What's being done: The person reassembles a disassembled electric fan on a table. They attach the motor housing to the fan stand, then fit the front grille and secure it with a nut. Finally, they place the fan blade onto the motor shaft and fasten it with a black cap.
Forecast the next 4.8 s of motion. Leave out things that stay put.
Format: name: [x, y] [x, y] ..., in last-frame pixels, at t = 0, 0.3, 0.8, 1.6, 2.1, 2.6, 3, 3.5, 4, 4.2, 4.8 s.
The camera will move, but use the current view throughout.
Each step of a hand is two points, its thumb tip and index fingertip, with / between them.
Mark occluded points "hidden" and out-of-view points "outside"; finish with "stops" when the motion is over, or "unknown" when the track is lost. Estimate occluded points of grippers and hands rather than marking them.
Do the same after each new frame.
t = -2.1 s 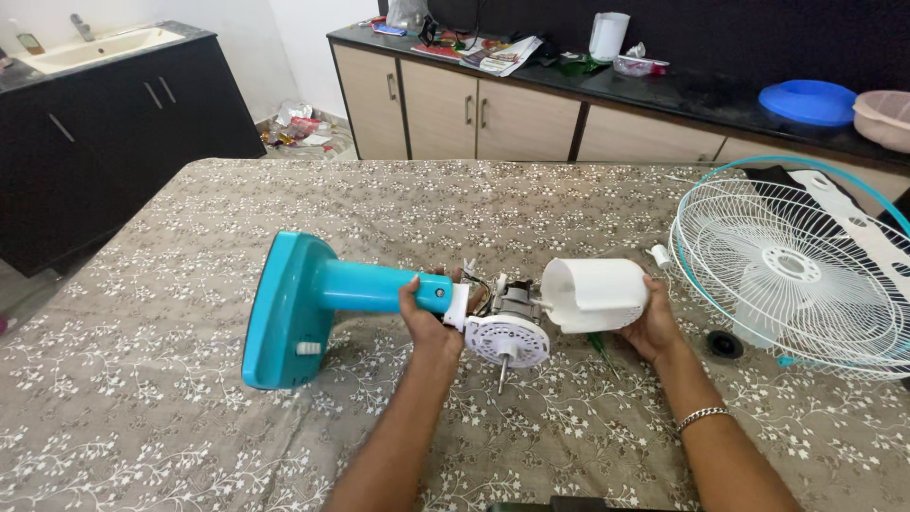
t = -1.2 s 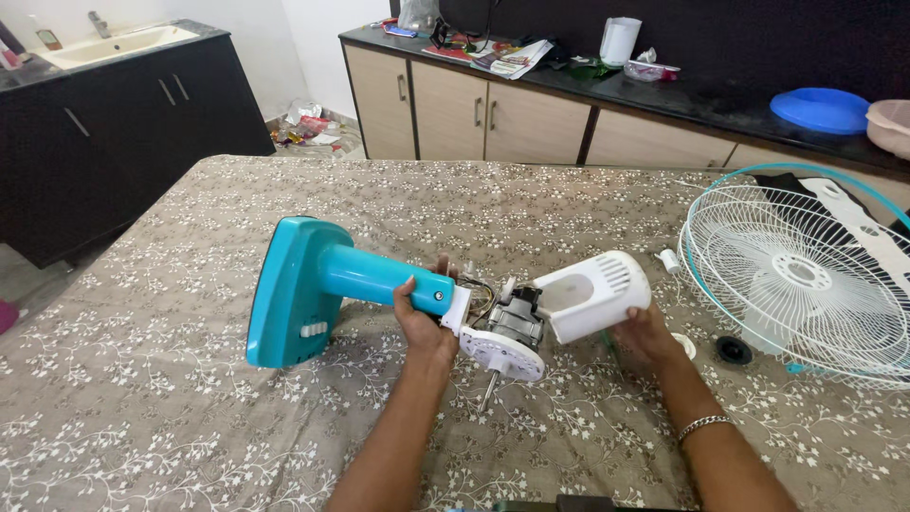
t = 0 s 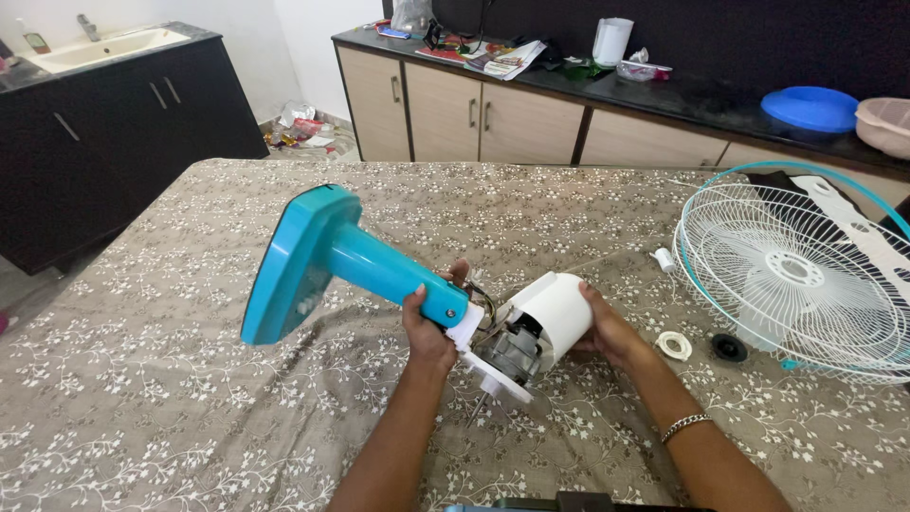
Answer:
teal fan stand with motor: [375, 265] [369, 275] [376, 264] [375, 259] [379, 266] [381, 256] [402, 252] [380, 277] [383, 292] [384, 292] [387, 311]
white motor housing: [552, 314] [550, 316] [544, 325] [523, 338] [519, 344] [510, 342] [509, 348] [515, 326] [520, 310] [524, 308] [534, 342]
left hand: [422, 288]/[447, 278] [407, 290]/[436, 280] [424, 290]/[450, 282] [425, 284]/[442, 277] [434, 280]/[445, 281] [428, 266]/[448, 278] [442, 269]/[462, 283] [426, 277]/[445, 284] [419, 283]/[435, 289] [421, 283]/[447, 287] [455, 315]/[446, 319]
right hand: [586, 285]/[574, 290] [584, 289]/[572, 287] [575, 300]/[575, 294] [556, 316]/[539, 297] [550, 307]/[531, 291] [540, 310]/[519, 292] [534, 306]/[506, 292] [542, 295]/[530, 284] [551, 391]/[537, 295] [529, 379]/[543, 295] [547, 361]/[552, 284]

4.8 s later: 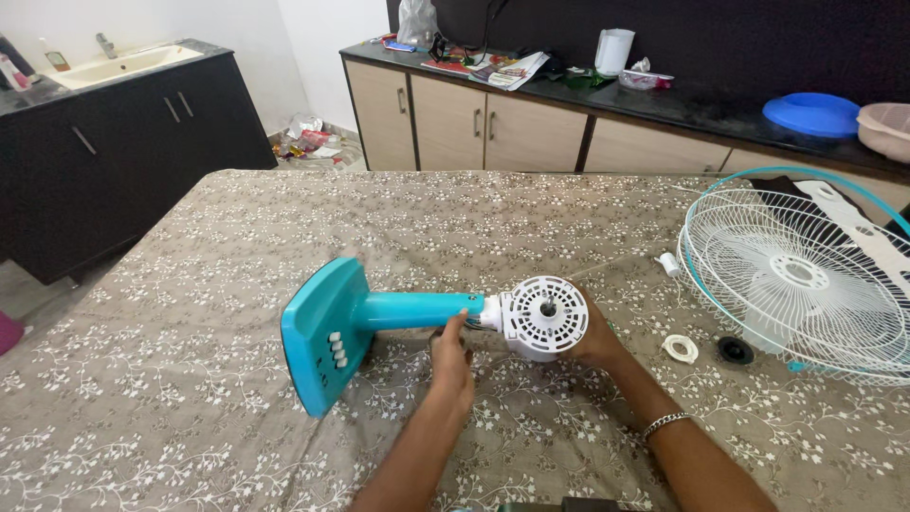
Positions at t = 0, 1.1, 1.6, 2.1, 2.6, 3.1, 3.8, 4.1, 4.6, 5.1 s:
left hand: [463, 314]/[455, 319] [515, 356]/[505, 299] [519, 366]/[505, 297] [527, 351]/[514, 292] [535, 347]/[515, 285] [514, 317]/[529, 293] [517, 317]/[525, 292] [519, 308]/[525, 289] [522, 310]/[525, 291] [513, 310]/[506, 293]
right hand: [553, 358]/[558, 284] [542, 368]/[555, 290] [548, 364]/[571, 288] [557, 358]/[581, 283] [556, 349]/[600, 282] [548, 336]/[594, 281] [541, 324]/[555, 296] [535, 320]/[540, 300] [537, 315]/[541, 299] [537, 323]/[542, 300]

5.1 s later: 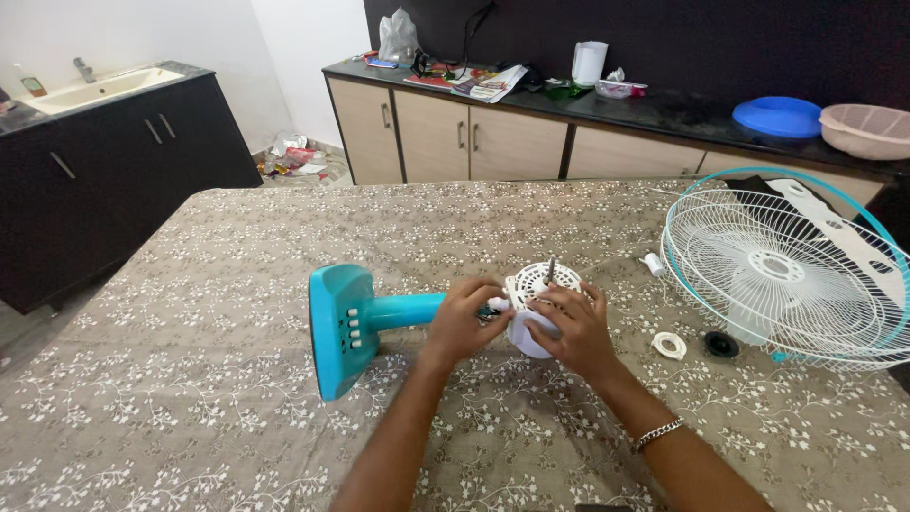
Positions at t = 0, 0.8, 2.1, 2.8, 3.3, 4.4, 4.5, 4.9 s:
teal fan stand with motor: [400, 310] [399, 314] [390, 326] [392, 328] [391, 329] [387, 337] [389, 337] [389, 362]
white motor housing: [530, 334] [538, 326] [530, 330] [535, 331] [535, 331] [539, 343] [544, 344] [549, 359]
left hand: [505, 317]/[497, 302] [436, 315]/[424, 306] [426, 317]/[430, 316] [506, 332]/[487, 293] [513, 326]/[498, 275] [525, 352]/[515, 272] [533, 359]/[517, 269] [544, 389]/[531, 285]
right hand: [529, 329]/[532, 306] [531, 337]/[580, 272] [526, 344]/[569, 279] [526, 354]/[560, 291] [527, 356]/[562, 296] [528, 363]/[564, 304] [530, 363]/[567, 298] [536, 359]/[558, 310]

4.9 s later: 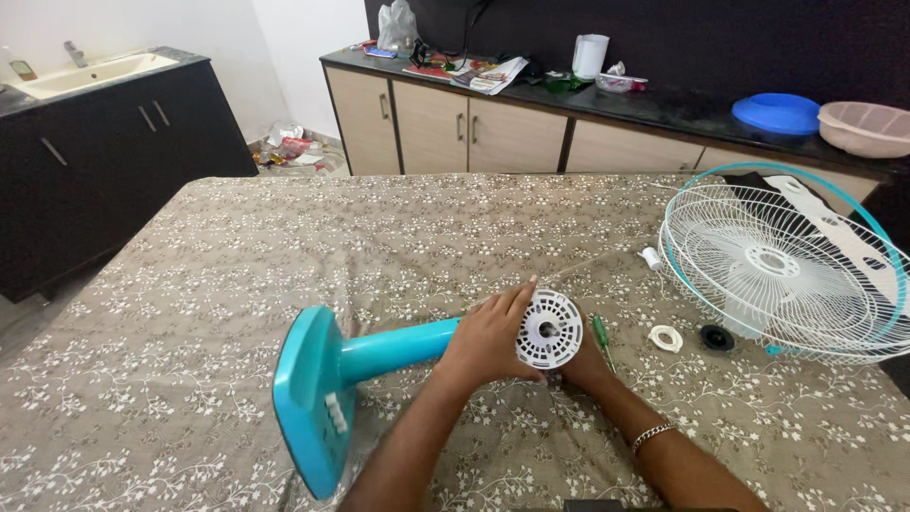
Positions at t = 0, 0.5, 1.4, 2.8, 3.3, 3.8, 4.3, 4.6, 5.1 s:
teal fan stand with motor: [387, 351] [389, 346] [387, 324] [392, 311] [390, 306] [393, 310] [389, 311] stops
white motor housing: [546, 351] [546, 352] [537, 338] [530, 309] [528, 306] [533, 306] [530, 308] [527, 306] hidden
white wire fan grille: [772, 260] [772, 260] [772, 260] [780, 269] [781, 257] [708, 190] [543, 282] [538, 289] [537, 296]
left hand: [540, 381]/[530, 278] [540, 377]/[537, 303] [529, 356]/[523, 280] [514, 341]/[519, 272] [512, 336]/[515, 265] [521, 333]/[514, 260] [513, 307]/[507, 281] stops
right hand: [533, 351]/[556, 303] [532, 351]/[556, 296] [525, 332]/[548, 284] [731, 317]/[741, 303] [748, 315]/[759, 306] [709, 350]/[728, 354] [631, 445]/[637, 443] [621, 439]/[617, 433] [589, 364]/[593, 332]

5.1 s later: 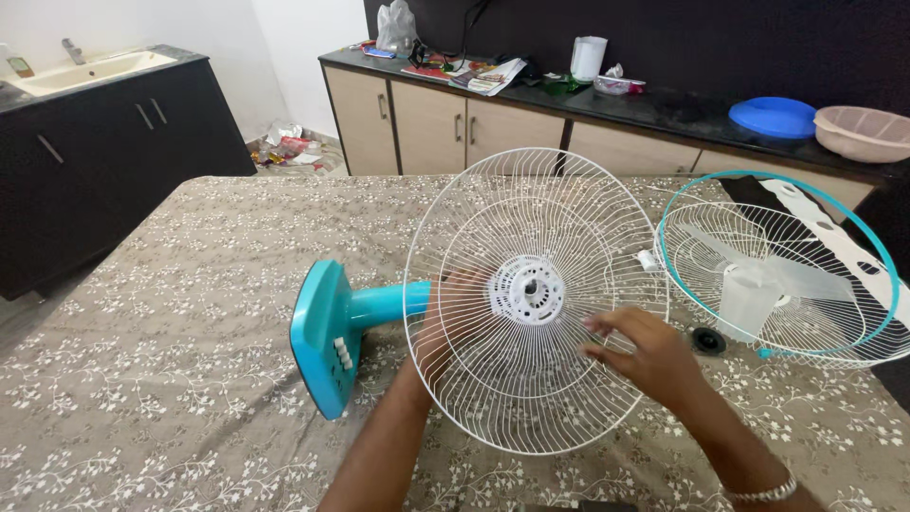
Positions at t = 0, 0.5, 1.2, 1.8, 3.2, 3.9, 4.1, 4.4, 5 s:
left hand: [505, 299]/[498, 274] [479, 287]/[480, 263] [405, 244]/[414, 234] [399, 316]/[387, 295] [531, 289]/[526, 280] [531, 301]/[532, 291] [528, 306]/[532, 288] [528, 301]/[534, 284] [526, 293]/[527, 286]
right hand: [582, 359]/[586, 328] [526, 291]/[526, 280] [526, 288]/[524, 280] [528, 280]/[521, 275] [546, 277]/[561, 251] [646, 242]/[651, 238] [648, 236]/[643, 233] [715, 239]/[680, 240] [663, 322]/[674, 324]

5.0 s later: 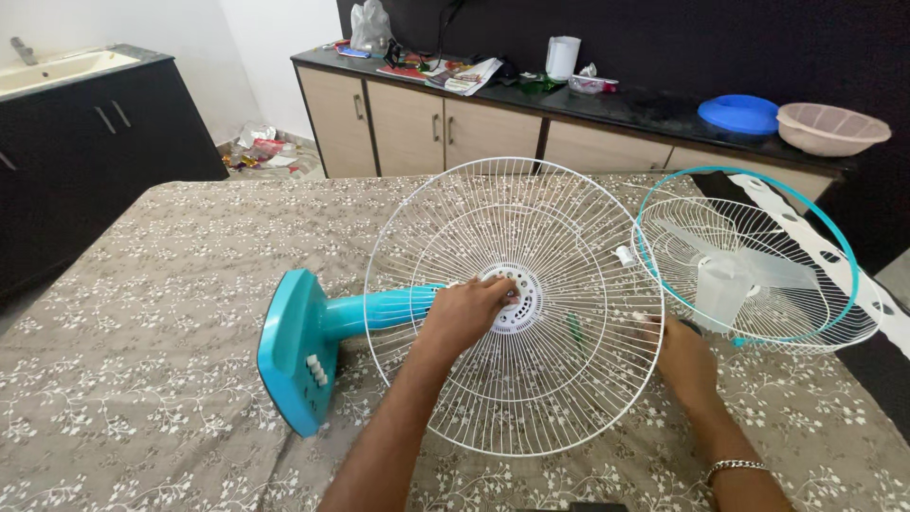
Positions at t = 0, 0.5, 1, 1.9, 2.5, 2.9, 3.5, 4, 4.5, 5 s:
white plastic ring nut: [644, 330] [588, 257] [513, 297] stops
left hand: [508, 299]/[509, 292] [510, 301]/[513, 291] [503, 300]/[501, 262] [518, 334]/[504, 293] [521, 322]/[508, 285] [512, 317]/[505, 286] [523, 319]/[509, 280] [519, 322]/[511, 281] [522, 322]/[511, 282] [513, 322]/[513, 283]
right hand: [644, 323]/[655, 324] [605, 269]/[602, 242] [518, 295]/[522, 268] [508, 310]/[513, 295] [513, 306]/[512, 296] [517, 301]/[509, 294] [515, 298]/[512, 294] [612, 258]/[653, 220] [627, 250]/[639, 224] [533, 283]/[528, 267]

